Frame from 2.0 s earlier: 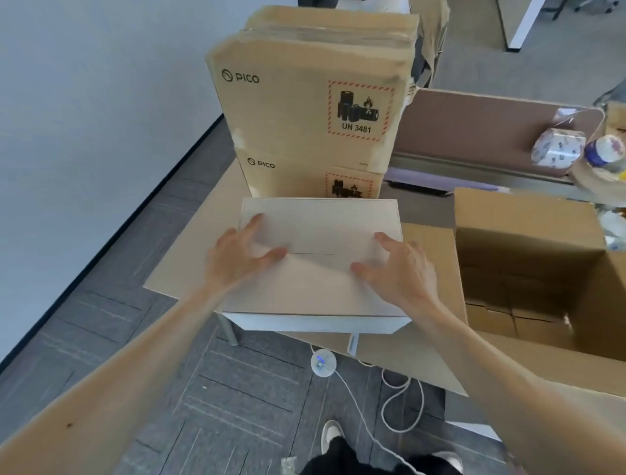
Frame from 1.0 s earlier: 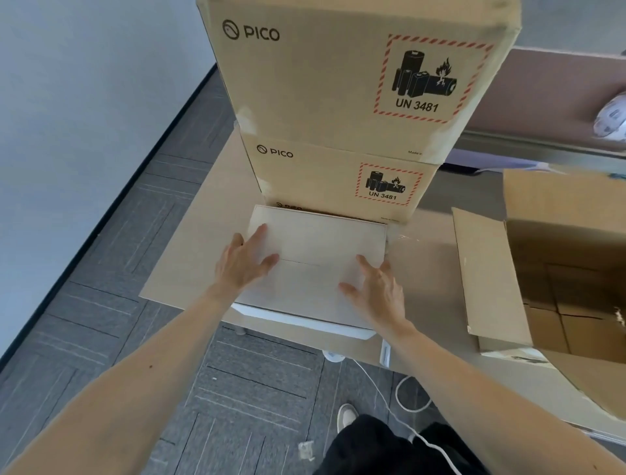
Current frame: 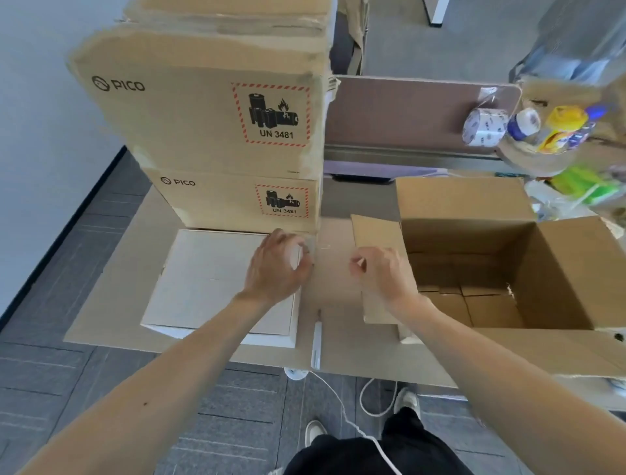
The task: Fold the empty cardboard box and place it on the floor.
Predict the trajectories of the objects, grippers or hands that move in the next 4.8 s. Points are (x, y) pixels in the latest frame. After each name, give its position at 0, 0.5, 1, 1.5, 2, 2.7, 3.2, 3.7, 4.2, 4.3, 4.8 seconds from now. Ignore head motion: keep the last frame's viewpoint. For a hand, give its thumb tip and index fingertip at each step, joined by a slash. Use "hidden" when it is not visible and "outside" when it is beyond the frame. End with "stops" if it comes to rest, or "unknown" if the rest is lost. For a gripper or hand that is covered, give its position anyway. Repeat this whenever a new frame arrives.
brown cardboard box: (479, 274) (458, 282) (460, 280) (464, 285) (453, 281) (496, 221) (538, 211) (506, 242) (490, 251) (487, 253) (483, 277)
left hand: (308, 254)/(303, 247) (395, 254)/(372, 218) (425, 218)/(411, 185) (442, 239)/(429, 227) (439, 277)/(417, 269) (501, 214)/(458, 212) (540, 208)/(513, 182) (482, 183)/(450, 208) (464, 200)/(433, 218) (456, 205)/(434, 220) (444, 225)/(427, 236)
right hand: (357, 263)/(352, 270) (538, 249)/(540, 240) (619, 239)/outside (586, 240)/(569, 230) (570, 295)/(560, 279) outside/(610, 243) outside outside/(609, 210) (578, 215)/(576, 203) (569, 216)/(566, 206) (555, 241)/(553, 237)

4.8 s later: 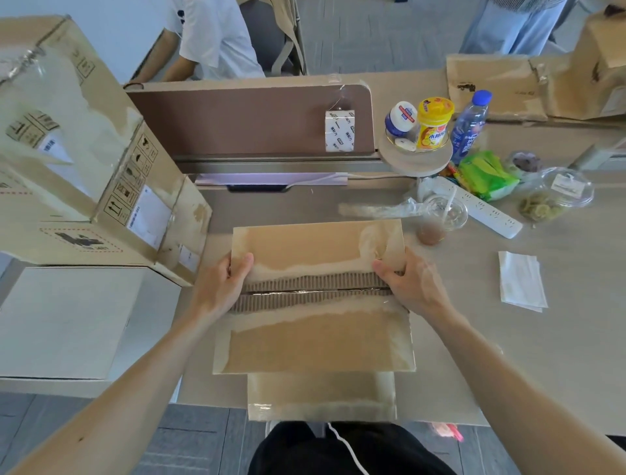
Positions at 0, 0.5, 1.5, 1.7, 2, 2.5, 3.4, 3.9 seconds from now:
brown cardboard box: (316, 302) (312, 320) (296, 328) (298, 329) stops
white utility knife: hidden hidden (175, 371) (187, 342) (196, 312) (237, 305) (234, 317) (237, 319)
left hand: (252, 253)/(251, 262) (254, 276)/(253, 277) (191, 351)/(183, 346) (204, 331)/(193, 320) (215, 294)/(200, 286) (232, 300)/(220, 284) (242, 336)/(246, 287) (242, 336)/(247, 287)
right hand: (375, 261)/(386, 254) (368, 282)/(392, 271) (250, 319)/(268, 286) (251, 317)/(267, 291) (229, 296)/(236, 305) (249, 284)/(248, 291) (247, 311)/(257, 317) (247, 308)/(253, 307)

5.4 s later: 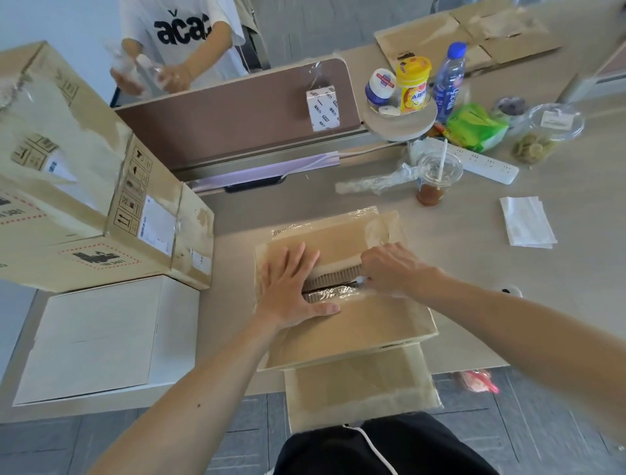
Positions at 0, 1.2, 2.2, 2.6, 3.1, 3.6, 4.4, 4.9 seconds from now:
brown cardboard box: (342, 296) (329, 290) (332, 291) (334, 291) (332, 289) (332, 291) (329, 292) (323, 294)
white utility knife: (361, 281) (412, 264) (419, 261) (415, 262) (419, 267) (418, 283) (426, 293) (430, 290)
left hand: (338, 307)/(315, 250) (324, 295)/(304, 245) (370, 265)/(366, 228) (376, 261)/(366, 220) (376, 260)/(364, 220) (378, 259)/(365, 219) (377, 264)/(365, 222) (375, 268)/(365, 227)
right hand: (359, 276)/(368, 270) (423, 257)/(418, 260) (420, 266)/(415, 276) (422, 268)/(426, 279) (428, 278)/(447, 280) (428, 291)/(442, 290) (437, 297)/(458, 298) (443, 300)/(458, 314)

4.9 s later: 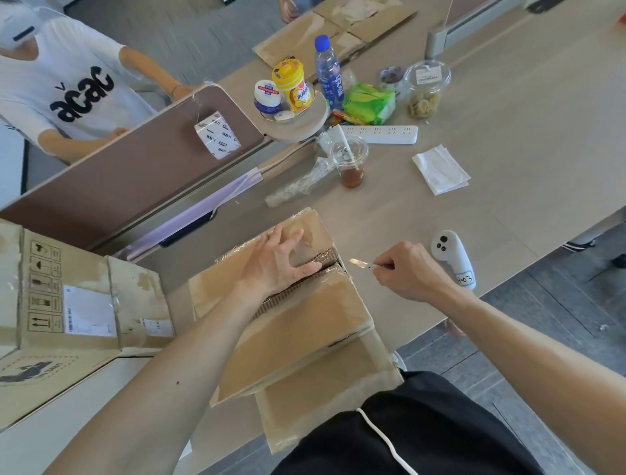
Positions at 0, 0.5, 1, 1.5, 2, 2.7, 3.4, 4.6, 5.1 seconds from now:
brown cardboard box: (284, 309) (274, 316) (274, 316) (269, 318) (273, 314) (277, 310) (283, 308) stops
white utility knife: (369, 265) (272, 291) (171, 361) (153, 360) (164, 362) (159, 353) (177, 349) (175, 377) (178, 384)
left hand: (318, 265)/(297, 230) (264, 288)/(276, 289) (184, 330)/(201, 333) (179, 340)/(189, 354) (188, 347)/(194, 367) (184, 343)/(187, 355) (196, 339)/(192, 355) (193, 370)/(184, 386) (194, 381)/(190, 400)
right hand: (384, 269)/(399, 278) (285, 280)/(291, 297) (197, 332)/(207, 354) (237, 351)/(240, 308) (243, 345)/(246, 307) (246, 341)/(247, 305) (249, 335)/(248, 305) (256, 331)/(250, 308) (256, 331)/(251, 308)

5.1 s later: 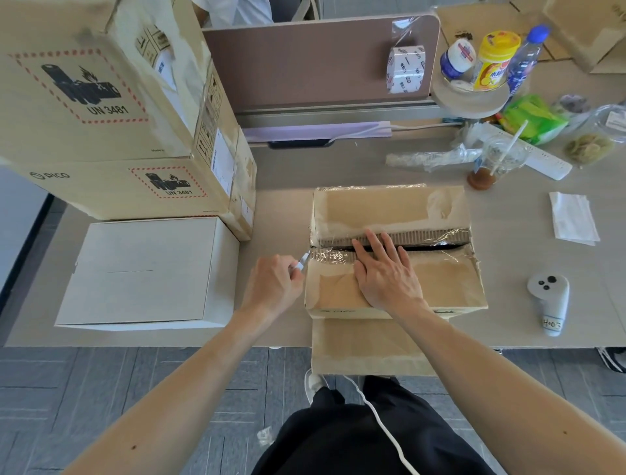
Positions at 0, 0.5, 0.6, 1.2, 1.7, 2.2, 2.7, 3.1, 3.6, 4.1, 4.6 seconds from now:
brown cardboard box: (393, 259) (394, 259) (393, 258) (391, 259) (392, 259) (392, 261) (389, 264) (393, 264) (394, 269) (393, 273) (406, 274)
white utility knife: (301, 262) (298, 275) (297, 275) (280, 288) (281, 308) (285, 316) stops
left hand: (290, 270)/(283, 283) (295, 274)/(297, 282) (295, 275)/(297, 279) (281, 289)/(278, 294) (285, 308)/(280, 308) (289, 248)/(282, 255) (355, 242)/(367, 201) (358, 242)/(370, 200) (355, 247)/(370, 203) (364, 243)/(369, 195) (359, 230)/(370, 187)
right hand: (359, 260)/(357, 239) (359, 260)/(357, 238) (359, 260)/(357, 238) (363, 266)/(359, 243) (364, 267)/(361, 245) (369, 270)/(368, 252) (384, 274)/(393, 250) (382, 276)/(408, 246) (382, 283)/(414, 257) (426, 299)/(465, 291) (439, 313)/(457, 281)

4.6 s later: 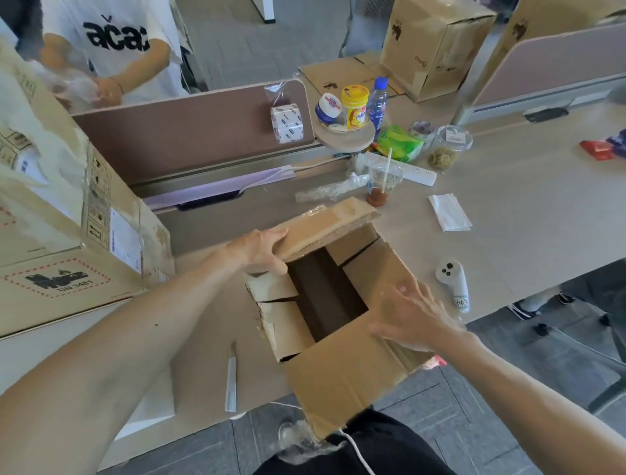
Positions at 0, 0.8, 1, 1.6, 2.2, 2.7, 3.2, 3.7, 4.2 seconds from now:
brown cardboard box: (335, 299) (327, 282) (327, 286) (330, 283) (330, 266) (333, 259) (333, 257) (317, 239) (328, 247)
left hand: (283, 270)/(284, 228) (255, 225)/(237, 196) (294, 255)/(264, 222) (309, 293)/(301, 287) (303, 261)/(303, 260) (248, 266)/(247, 229) (245, 261)/(245, 220) (267, 253)/(239, 177) (280, 243)/(234, 224)
right hand: (369, 325)/(377, 291) (350, 284)/(333, 251) (351, 277)/(334, 252) (353, 270)/(343, 257) (344, 262)/(330, 242) (367, 212)/(350, 204) (384, 194)/(370, 185) (384, 140)/(375, 143) (359, 136)/(349, 134)

